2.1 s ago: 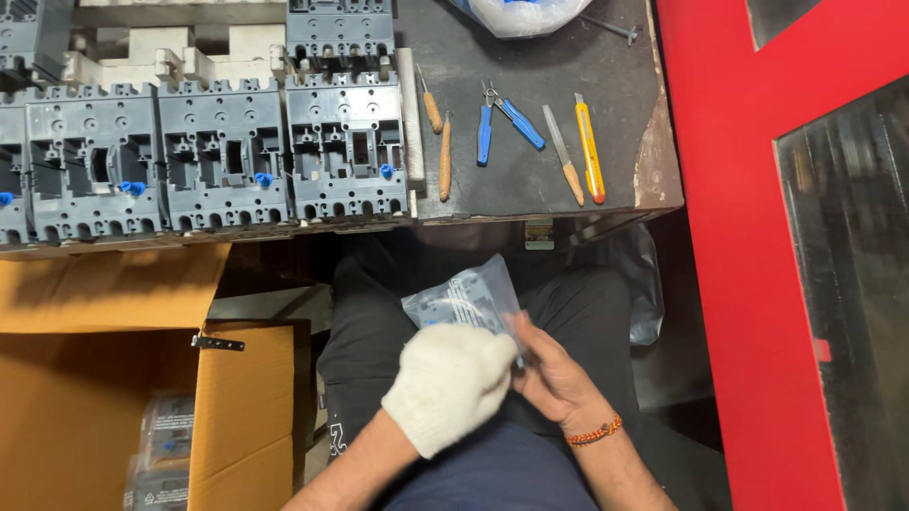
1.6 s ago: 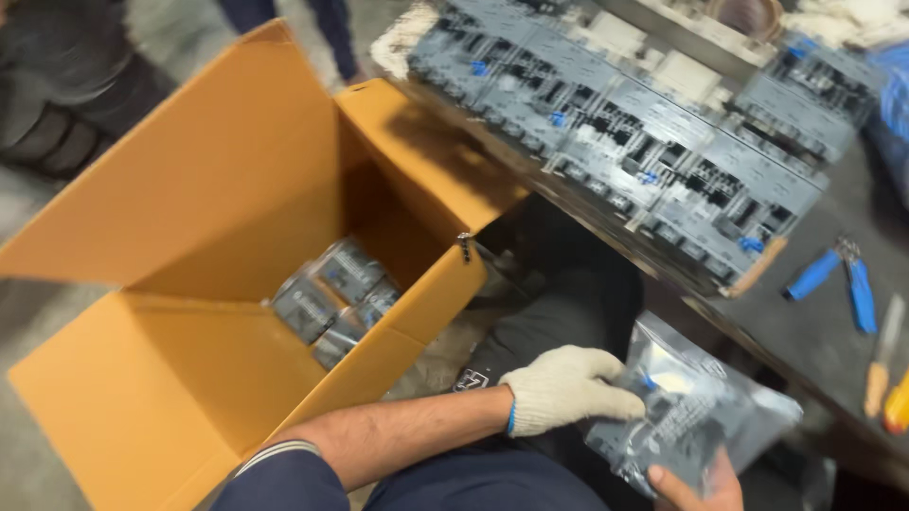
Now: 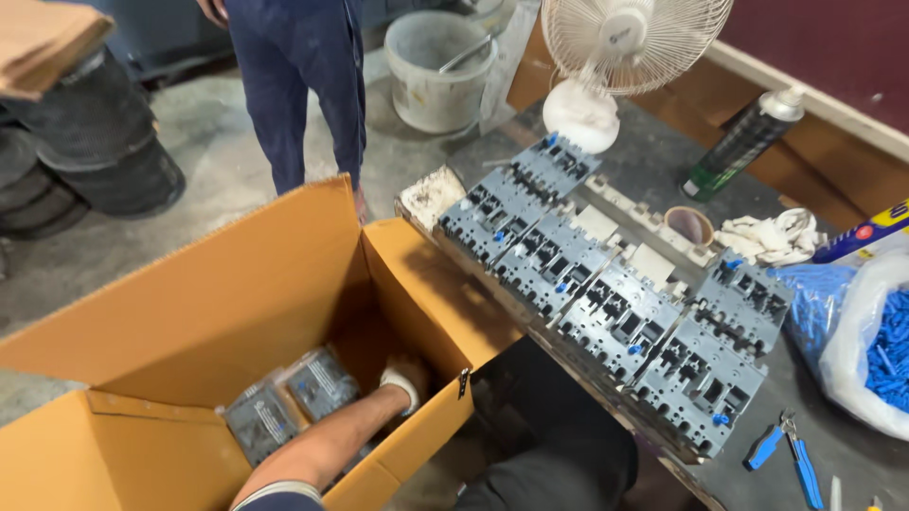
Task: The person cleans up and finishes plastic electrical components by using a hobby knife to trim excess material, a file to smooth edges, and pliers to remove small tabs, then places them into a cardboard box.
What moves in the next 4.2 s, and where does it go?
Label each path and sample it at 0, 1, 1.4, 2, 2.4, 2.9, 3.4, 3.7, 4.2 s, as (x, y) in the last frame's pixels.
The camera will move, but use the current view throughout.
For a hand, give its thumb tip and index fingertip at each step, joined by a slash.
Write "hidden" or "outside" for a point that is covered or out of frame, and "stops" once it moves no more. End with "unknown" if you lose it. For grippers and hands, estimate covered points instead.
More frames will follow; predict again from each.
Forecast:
left hand: (423, 390)/(421, 379) outside (802, 473)/(790, 469) unknown
right hand: (587, 493)/(593, 484) outside outside outside unknown

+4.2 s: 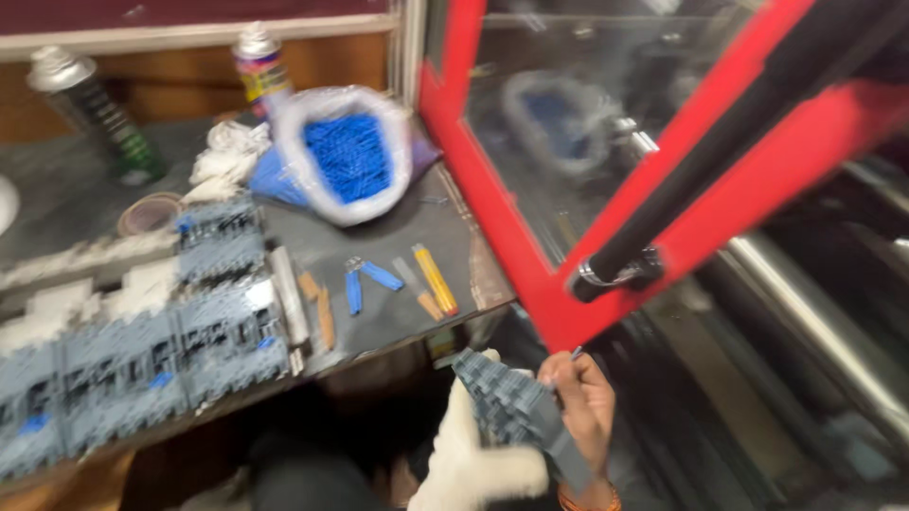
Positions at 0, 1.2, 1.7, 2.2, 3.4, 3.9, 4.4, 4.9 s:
red sliding machine door with window and black handle: (596, 142) (672, 342) (682, 353) (645, 330) stops
grey molded plastic breaker housing: (518, 412) (487, 480) (488, 482) (425, 463) (356, 450) (357, 446) (352, 454) (384, 330)
blue-handled cutting pliers: (364, 280) (364, 280) (364, 280) (364, 280) (364, 280) (387, 290) (425, 304) (431, 443)
left hand: (532, 468)/(497, 363) outside/(441, 432) outside/(443, 432) (443, 510)/(419, 431) (311, 435)/(341, 413) (313, 437)/(339, 417) (301, 440)/(331, 432) (404, 337)/(390, 307)
right hand: (579, 367)/(563, 370) outside outside (508, 485)/(492, 486) (440, 279)/(438, 255) (382, 302)/(384, 272) (412, 310)/(417, 291) (427, 432)/(419, 438)

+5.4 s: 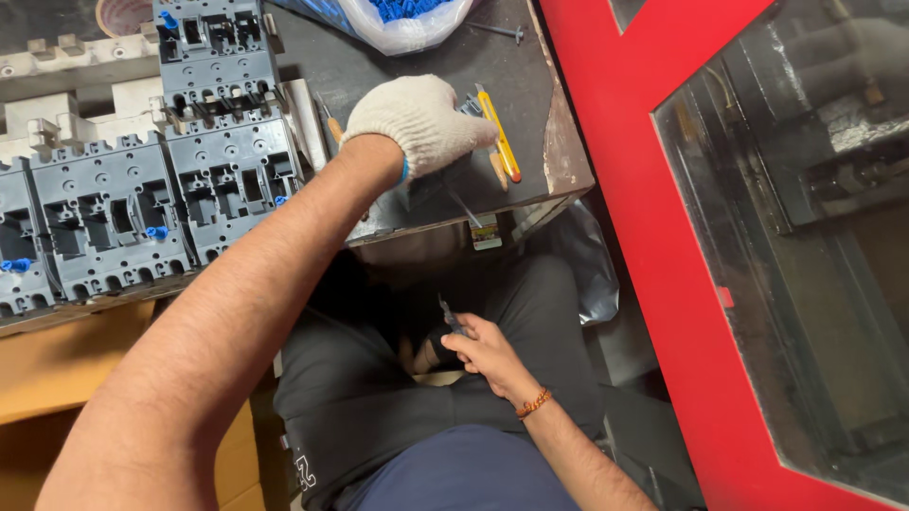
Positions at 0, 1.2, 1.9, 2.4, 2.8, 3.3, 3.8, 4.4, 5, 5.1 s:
grey molded plastic breaker housing: (440, 159) (439, 168) (450, 151) (436, 162) (447, 156) (430, 177) (424, 174) stops
blue-handled cutting pliers: (454, 326) (468, 232) (446, 327) (449, 322) (452, 320) (450, 324) (472, 251) (460, 232) (549, 283) (564, 275)
left hand: (489, 135)/(448, 132) (496, 139)/(451, 136) (484, 143)/(495, 97) (449, 184)/(441, 145) (460, 160)/(477, 74) (468, 164)/(437, 146) (476, 154)/(439, 147) (481, 156)/(439, 151) (477, 150)/(437, 147) (479, 151)/(439, 143)
right hand: (446, 342)/(442, 323) (474, 245)/(476, 203) (436, 350)/(441, 319) (435, 343)/(445, 318) (435, 339)/(446, 318) (434, 339)/(449, 315) (450, 272)/(476, 218) (445, 251)/(465, 197) (558, 267)/(548, 263) (574, 253)/(561, 258)

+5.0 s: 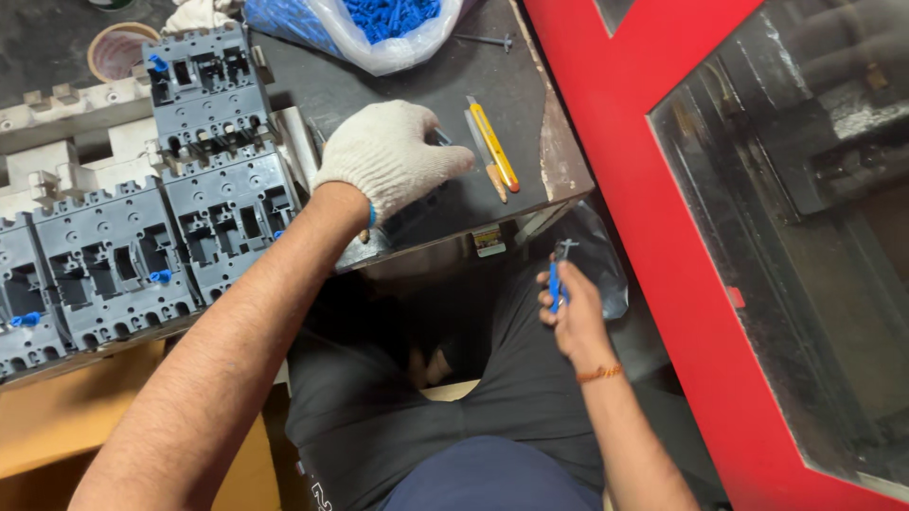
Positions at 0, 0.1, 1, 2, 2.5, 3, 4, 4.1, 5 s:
grey molded plastic breaker housing: (419, 185) (416, 185) (431, 321) (415, 378) (398, 387) (382, 383) (382, 341) (379, 347) (474, 169)
blue-handled cutting pliers: (557, 282) (572, 273) (531, 332) (495, 411) (437, 286) (390, 184) (392, 135) stops
flat file with wooden handle: (486, 156) (486, 156) (486, 156) (486, 156) hidden hidden (490, 148) (495, 189) (476, 302)
left hand: (465, 163)/(427, 161) (467, 163)/(428, 157) (426, 294)/(423, 263) (409, 374)/(396, 341) (381, 376)/(387, 374) (344, 366)/(358, 367) (342, 335)/(353, 325) (340, 336)/(355, 326) (525, 153)/(483, 150)
right hand: (564, 266)/(554, 262) (580, 251)/(567, 256) (510, 342)/(518, 305) (494, 418)/(496, 362) unknown

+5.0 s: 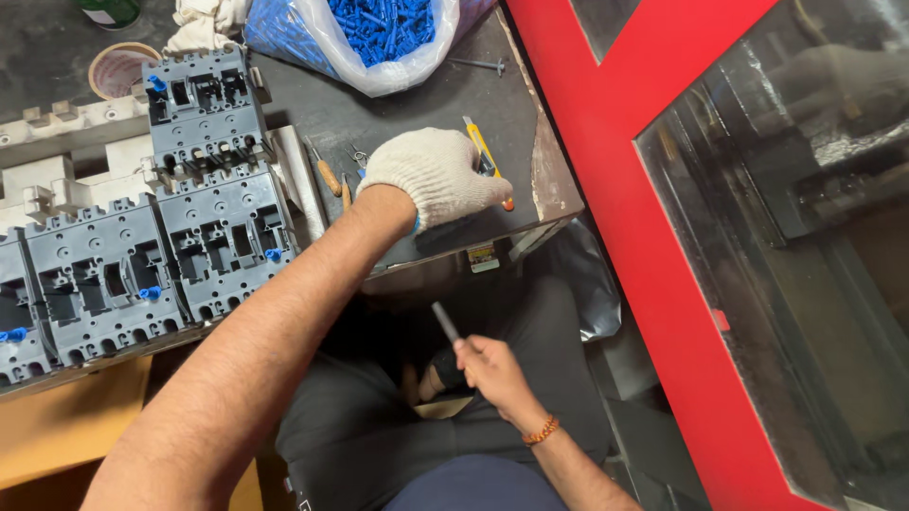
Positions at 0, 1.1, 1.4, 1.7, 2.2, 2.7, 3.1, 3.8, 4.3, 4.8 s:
grey molded plastic breaker housing: (454, 210) (463, 205) (457, 207) (460, 204) (452, 200) (448, 203) (451, 202) (482, 184) (452, 207) (448, 202)
flat file with wooden handle: (457, 341) (487, 256) (476, 241) (477, 310) (478, 297) (471, 236) (469, 310) (460, 340) (458, 344) (453, 341)
left hand: (506, 196)/(464, 190) (518, 195)/(469, 198) (516, 200)/(463, 194) (517, 198)/(466, 193) (510, 198)/(463, 189) (509, 197)/(460, 190) (505, 199)/(458, 190) (503, 187)/(486, 90) (484, 220)/(482, 169) (437, 227)/(462, 162)
right hand: (457, 341)/(461, 367) (487, 262)/(491, 297) (471, 234)/(476, 267) (482, 316)/(493, 348) (483, 307)/(486, 338) (471, 233)/(474, 266) (474, 317)/(483, 348) (461, 340)/(469, 367) (456, 344)/(467, 369) (453, 344)/(464, 369)

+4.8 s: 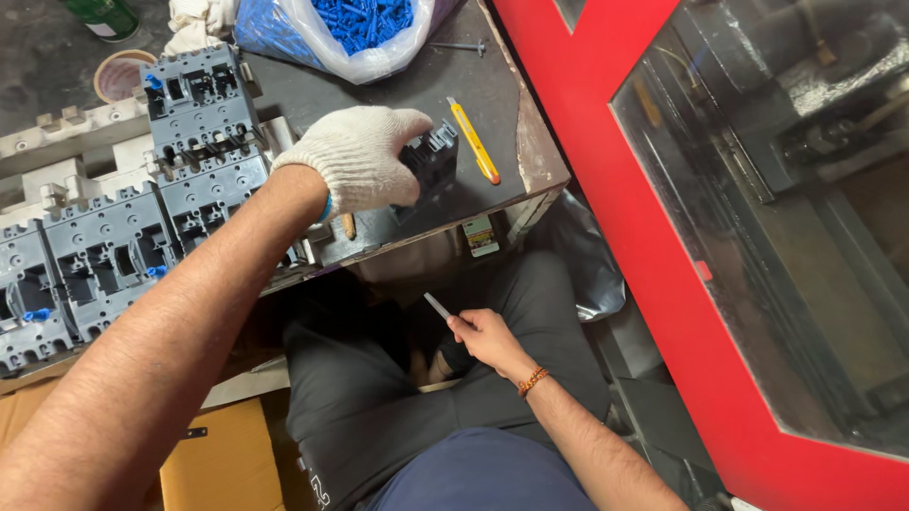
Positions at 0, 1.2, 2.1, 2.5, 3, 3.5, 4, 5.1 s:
grey molded plastic breaker housing: (419, 170) (419, 176) (426, 179) (429, 179) (423, 174) (419, 182) (388, 352) (381, 369)
flat file with wooden handle: (446, 314) (444, 244) (434, 225) (429, 222) (429, 221) (461, 316) (480, 307) (449, 166)
left hand: (408, 194)/(430, 131) (474, 162)/(430, 162) (476, 172)/(442, 172) (476, 168)/(442, 170) (474, 162)/(432, 171) (473, 171)/(440, 159) (376, 321)/(377, 300) (336, 349)/(368, 330)
right hand: (449, 318)/(462, 342) (446, 248)/(455, 282) (430, 218)/(442, 250) (427, 213)/(437, 243) (426, 214)/(436, 243) (467, 320)/(477, 348) (483, 313)/(476, 329) (468, 139)/(480, 134)

